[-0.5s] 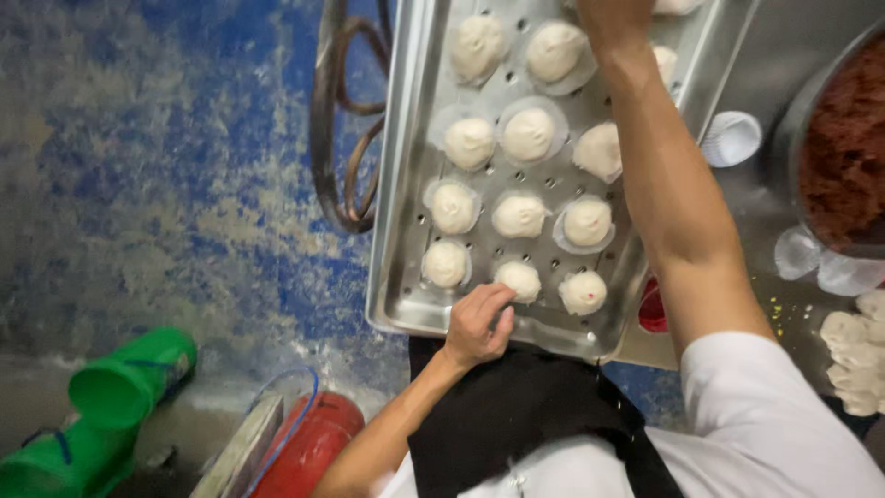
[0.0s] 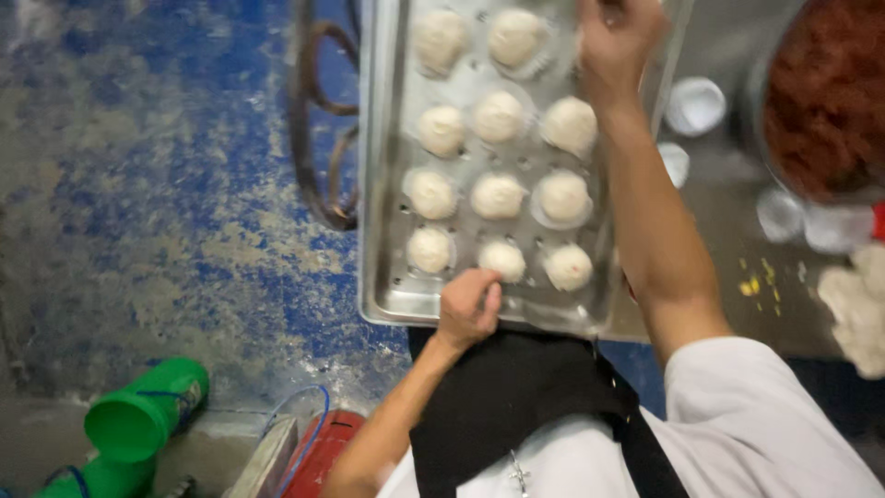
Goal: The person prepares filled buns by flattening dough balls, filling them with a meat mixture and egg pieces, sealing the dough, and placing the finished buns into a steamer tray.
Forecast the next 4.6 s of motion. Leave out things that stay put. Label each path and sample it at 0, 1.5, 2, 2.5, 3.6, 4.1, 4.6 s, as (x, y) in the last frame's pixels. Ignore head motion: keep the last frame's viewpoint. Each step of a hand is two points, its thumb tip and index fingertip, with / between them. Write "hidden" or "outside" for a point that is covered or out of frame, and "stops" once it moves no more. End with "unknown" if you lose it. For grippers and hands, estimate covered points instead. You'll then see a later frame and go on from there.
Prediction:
thin red-dye marking stick: (608, 14) (516, 143) hidden hidden hidden (438, 193) (460, 120)
left hand: (493, 283)/(495, 274) (457, 260)/(458, 244) (461, 262)/(462, 247) (467, 265)/(470, 252) (377, 251)/(374, 223) (381, 247)/(383, 214) (369, 247)/(361, 225)
right hand: (608, 20)/(617, 25) (500, 135)/(504, 135) unknown

